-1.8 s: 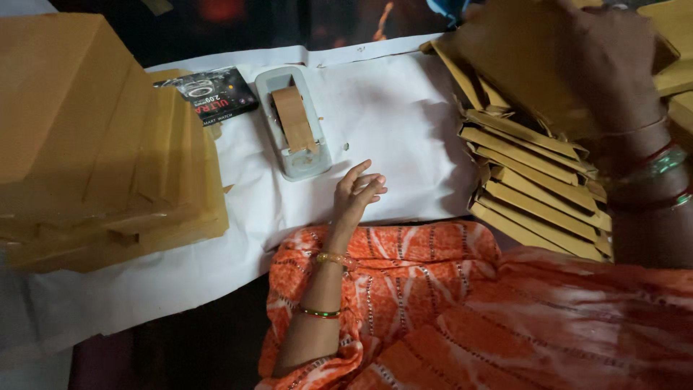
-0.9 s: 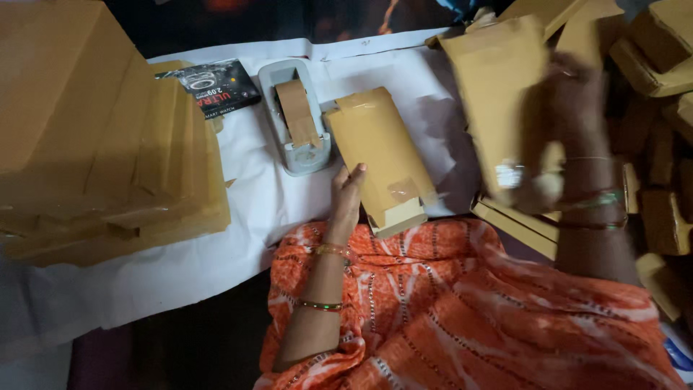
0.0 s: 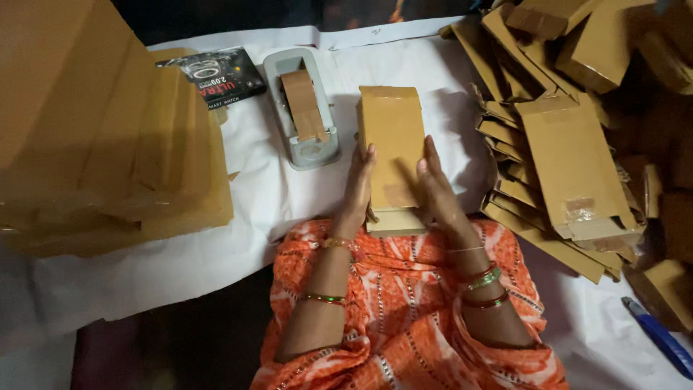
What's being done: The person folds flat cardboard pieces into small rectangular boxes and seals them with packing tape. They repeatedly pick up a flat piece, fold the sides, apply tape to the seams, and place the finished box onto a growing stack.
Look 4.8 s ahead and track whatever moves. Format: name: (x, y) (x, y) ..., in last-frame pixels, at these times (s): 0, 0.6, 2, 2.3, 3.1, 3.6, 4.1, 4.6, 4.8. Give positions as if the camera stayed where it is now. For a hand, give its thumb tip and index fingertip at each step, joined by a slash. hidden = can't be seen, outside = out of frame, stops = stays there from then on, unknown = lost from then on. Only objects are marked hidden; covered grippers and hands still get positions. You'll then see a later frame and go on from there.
brown cardboard box with taped end flaps: (393, 155) (388, 150) (416, 151) (409, 143) (399, 167) (403, 193) (397, 200) stops
left hand: (372, 149)/(376, 138) (368, 147)/(358, 133) (388, 156)/(393, 150) (391, 154)/(407, 151) (381, 152)/(384, 146) (384, 151)/(365, 131) (381, 149)/(372, 136) (393, 154)/(376, 120) (395, 157)/(377, 119)
right hand: (422, 162)/(429, 141) (418, 156)/(420, 137) (447, 138)/(422, 135) (428, 141)/(438, 132) (429, 138)/(432, 129) (426, 140)/(426, 128) (425, 136)/(430, 133) (431, 132)/(426, 131) (432, 132)/(428, 131)

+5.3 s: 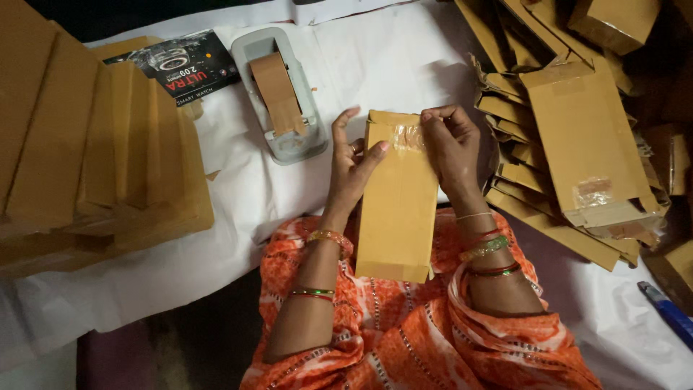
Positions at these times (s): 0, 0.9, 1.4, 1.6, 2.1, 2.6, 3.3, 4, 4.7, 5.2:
brown cardboard box with taped end flaps: (397, 196) (391, 202) (399, 189) (432, 142) (390, 114) (394, 136) (392, 146) (389, 152) (393, 148) (394, 145)
left hand: (384, 146)/(358, 113) (379, 139)/(373, 119) (353, 135)/(354, 131) (368, 146)/(365, 139) (375, 132)/(344, 94) (395, 139)/(365, 116) (371, 131)/(354, 125) (360, 133)/(358, 114) (397, 148)/(368, 129) (395, 148)/(367, 128)
right hand: (428, 115)/(427, 119) (430, 115)/(426, 131) (394, 168)/(388, 131) (419, 157)/(413, 136) (403, 135)/(434, 86) (424, 118)/(436, 105) (426, 119)/(431, 110) (424, 119)/(427, 113) (416, 138)/(426, 128) (412, 141)/(426, 127)

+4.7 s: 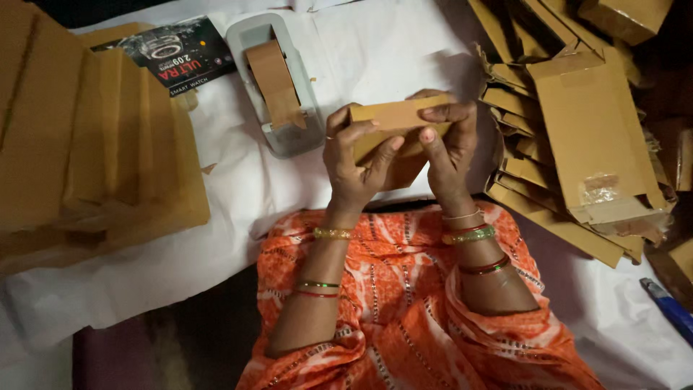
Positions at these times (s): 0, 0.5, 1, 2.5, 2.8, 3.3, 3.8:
brown cardboard box with taped end flaps: (398, 139) (399, 136) (361, 120) (435, 107) (396, 94) (319, 96) (375, 119)
left hand: (402, 140)/(372, 119) (400, 139)/(371, 118) (339, 120)/(311, 107) (418, 136)/(417, 113) (384, 120)/(378, 107) (271, 125)/(244, 109) (378, 127)/(357, 113)
right hand: (423, 129)/(433, 117) (418, 131)/(433, 116) (389, 143)/(427, 70) (448, 103)/(450, 81) (476, 95)/(476, 69) (387, 103)/(380, 105) (346, 95)/(349, 89)

